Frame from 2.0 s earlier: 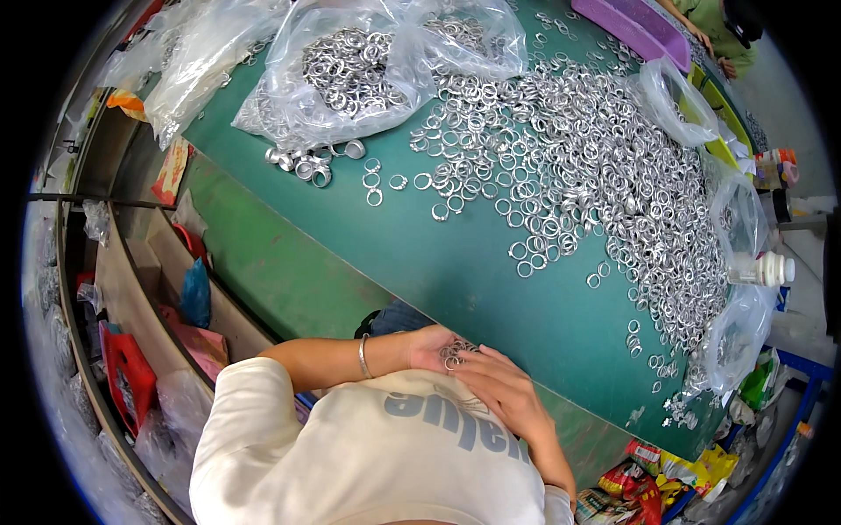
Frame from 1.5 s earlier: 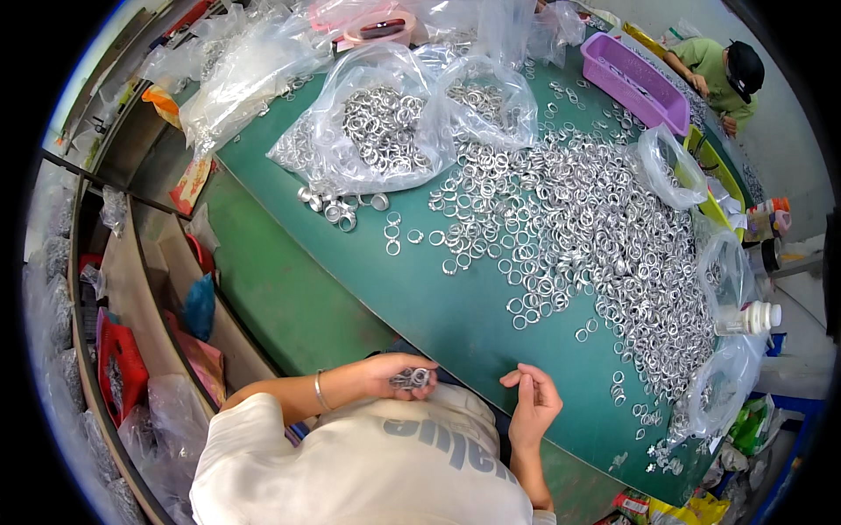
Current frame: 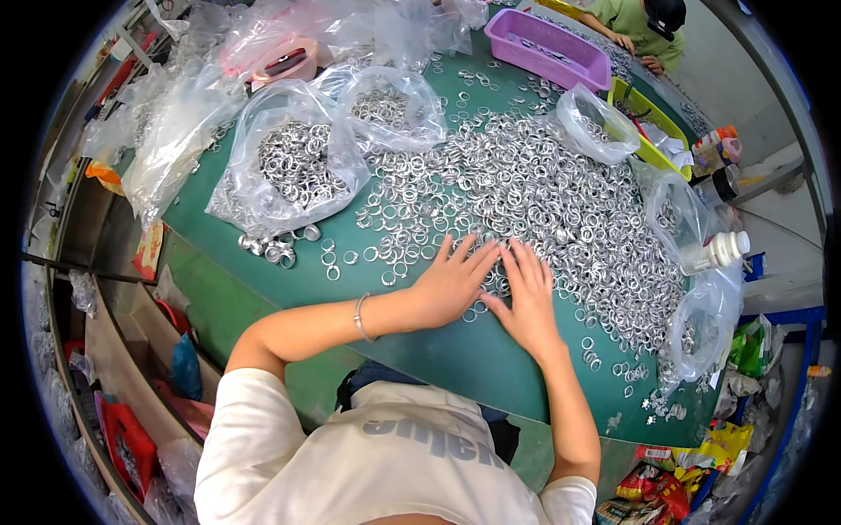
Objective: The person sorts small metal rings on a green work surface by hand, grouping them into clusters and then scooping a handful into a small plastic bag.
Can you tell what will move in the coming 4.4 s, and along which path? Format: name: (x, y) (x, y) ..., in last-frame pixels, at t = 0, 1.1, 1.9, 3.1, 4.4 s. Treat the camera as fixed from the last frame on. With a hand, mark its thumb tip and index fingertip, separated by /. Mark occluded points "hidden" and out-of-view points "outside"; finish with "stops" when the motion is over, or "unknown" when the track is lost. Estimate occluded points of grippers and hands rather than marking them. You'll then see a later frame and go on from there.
left hand: (473, 291)/(497, 254) (437, 335)/(467, 316) (455, 337)/(474, 313) (432, 300)/(445, 282) (467, 337)/(496, 317)
right hand: (487, 299)/(505, 253) (479, 344)/(490, 305) (497, 367)/(513, 332) (500, 364)/(510, 329) (510, 372)/(527, 338)

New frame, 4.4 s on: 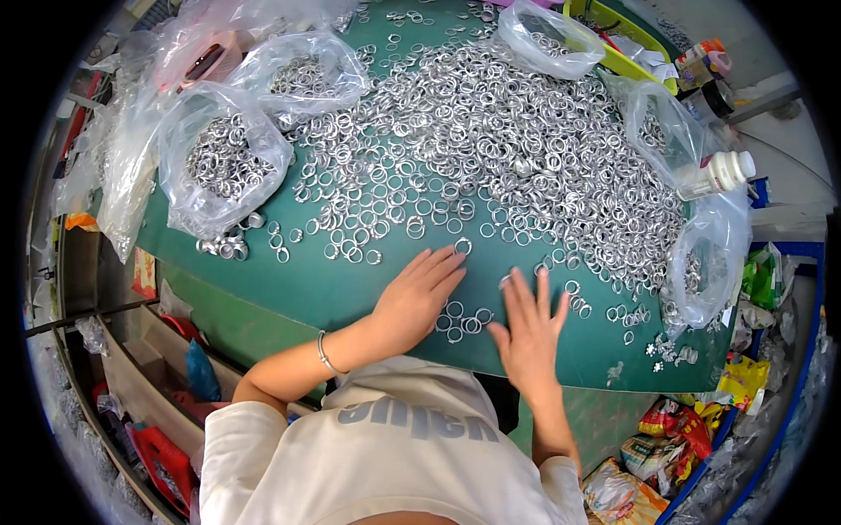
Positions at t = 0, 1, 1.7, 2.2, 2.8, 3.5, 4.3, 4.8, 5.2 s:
left hand: (435, 295)/(462, 269) (463, 344)/(480, 319) (461, 346)/(483, 326) (462, 348)/(478, 329) (490, 238)/(501, 220) (498, 278)/(499, 271) (474, 301)/(494, 275) (430, 287)/(444, 271) (427, 277)/(437, 267)
right hand: (491, 326)/(504, 287) (519, 313)/(520, 302) (509, 271)/(512, 242) (508, 265)/(518, 230) (528, 282)/(535, 265) (520, 313)/(524, 292) (525, 316)/(531, 293) (524, 317)/(534, 301) (537, 316)/(547, 308)

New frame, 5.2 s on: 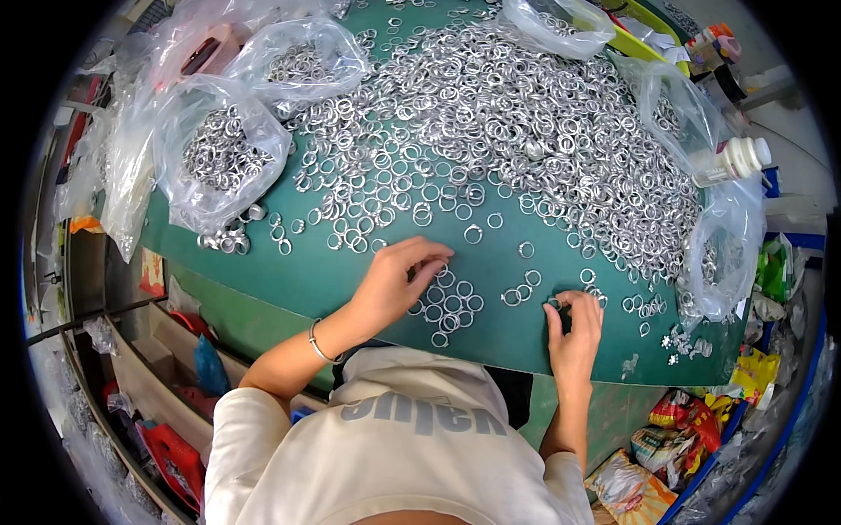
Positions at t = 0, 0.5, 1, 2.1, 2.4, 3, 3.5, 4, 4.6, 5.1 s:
left hand: (435, 267)/(446, 256) (444, 255)/(453, 242) (519, 339)/(542, 325) (507, 301)/(536, 276) (515, 303)/(547, 280) (525, 302)/(552, 279) (525, 306)/(551, 283) (524, 306)/(552, 285) (520, 307)/(544, 283) (513, 316)/(538, 294)
right hand: (550, 307)/(560, 298) (547, 302)/(558, 283) (563, 319)/(569, 307) (572, 314)/(582, 298) (569, 282)/(574, 273) (567, 306)/(577, 286) (570, 328)/(584, 314) (567, 312)/(580, 297) (562, 253)/(568, 220) (587, 279)/(596, 256)

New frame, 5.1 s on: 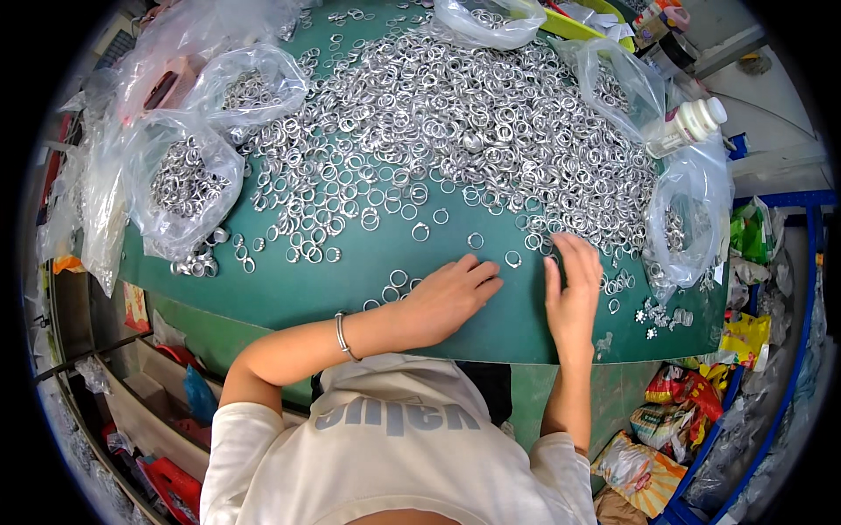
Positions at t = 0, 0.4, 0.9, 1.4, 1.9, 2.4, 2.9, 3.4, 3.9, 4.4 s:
handful of silver rings: (397, 287) (397, 287) (416, 305) (401, 304) (391, 311) (381, 336) (371, 358) (324, 371) (204, 231) (306, 219)
left hand: (476, 309)/(498, 284) (471, 310)/(495, 272) (420, 334)/(422, 282) (380, 349)/(400, 347) (380, 303)/(425, 311) (377, 304)/(424, 325) (387, 318)/(412, 330) (342, 342)/(353, 360) (194, 206)/(205, 204) (302, 184)/(323, 179)
right hand: (546, 263)/(552, 239) (542, 265)/(554, 236) (508, 293)/(512, 264) (431, 331)/(430, 281) (417, 371)/(412, 336) (391, 335)/(377, 294) (402, 393)/(378, 380) (427, 322)/(406, 324) (426, 311)/(408, 313) (423, 309)/(403, 311)

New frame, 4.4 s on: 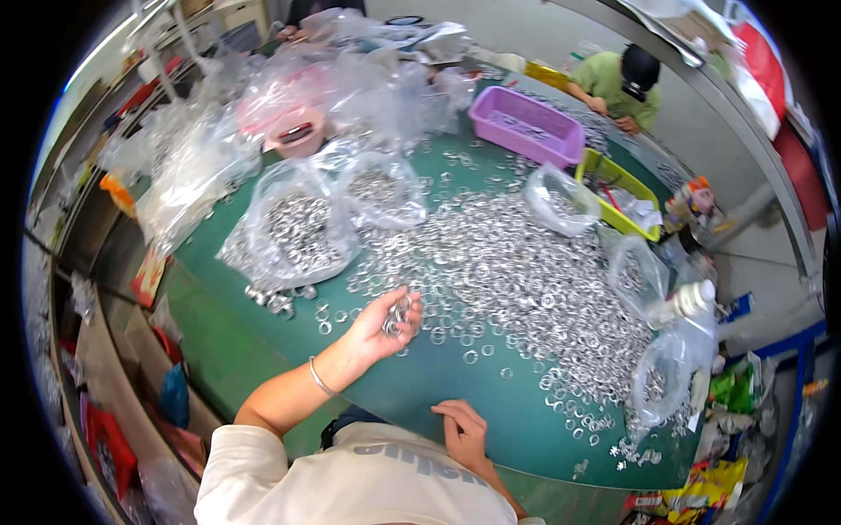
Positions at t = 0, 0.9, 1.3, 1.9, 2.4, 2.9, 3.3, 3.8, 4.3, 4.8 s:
wide chunky silver ring: hidden hidden hidden (525, 306) (501, 331) (435, 343) (436, 342) (446, 347) (444, 347) (432, 337)
left hand: (398, 288)/(416, 293) (545, 194)/(547, 193) (435, 327)/(440, 297) (477, 299)/(488, 267) (466, 356)/(476, 318) (435, 358)/(444, 331) (433, 352)/(440, 333) (445, 362)/(453, 336) (445, 363)/(452, 337) (426, 351)/(432, 328)
right hand: (451, 412)/(438, 408) (506, 397)/(497, 389) (474, 322)/(491, 291) (494, 343)/(501, 332) (500, 339)/(504, 333) (445, 349)/(440, 340) (441, 348)/(438, 342) (454, 345)/(453, 339) (454, 349)/(455, 340) (484, 341)/(486, 339)

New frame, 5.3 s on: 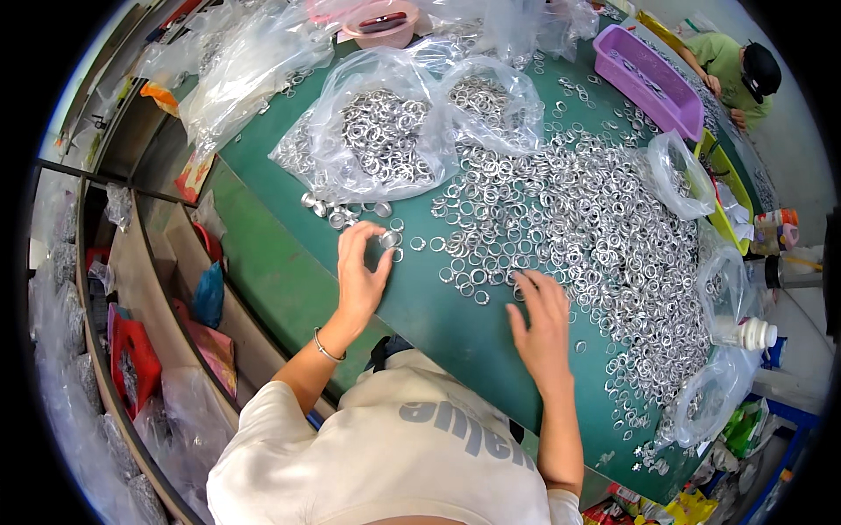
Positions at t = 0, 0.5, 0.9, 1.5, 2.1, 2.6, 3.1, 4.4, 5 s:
wide chunky silver ring: (390, 239) (374, 243) (356, 233) (359, 241) stops
left hand: (389, 251)/(381, 230) (394, 260)/(392, 236) (381, 248)/(380, 228) (428, 276)/(443, 247) (497, 339)/(530, 308) (484, 287)/(514, 262) (501, 264)/(523, 243) (446, 249)/(460, 231) (453, 316)/(494, 304)
right hand: (514, 307)/(519, 278) (508, 318)/(509, 302) (442, 280)/(440, 246) (542, 314)/(542, 293) (538, 314)/(545, 288) (550, 343)/(562, 318) (573, 334)/(575, 312) (523, 323)/(549, 290) (529, 357)/(537, 333)

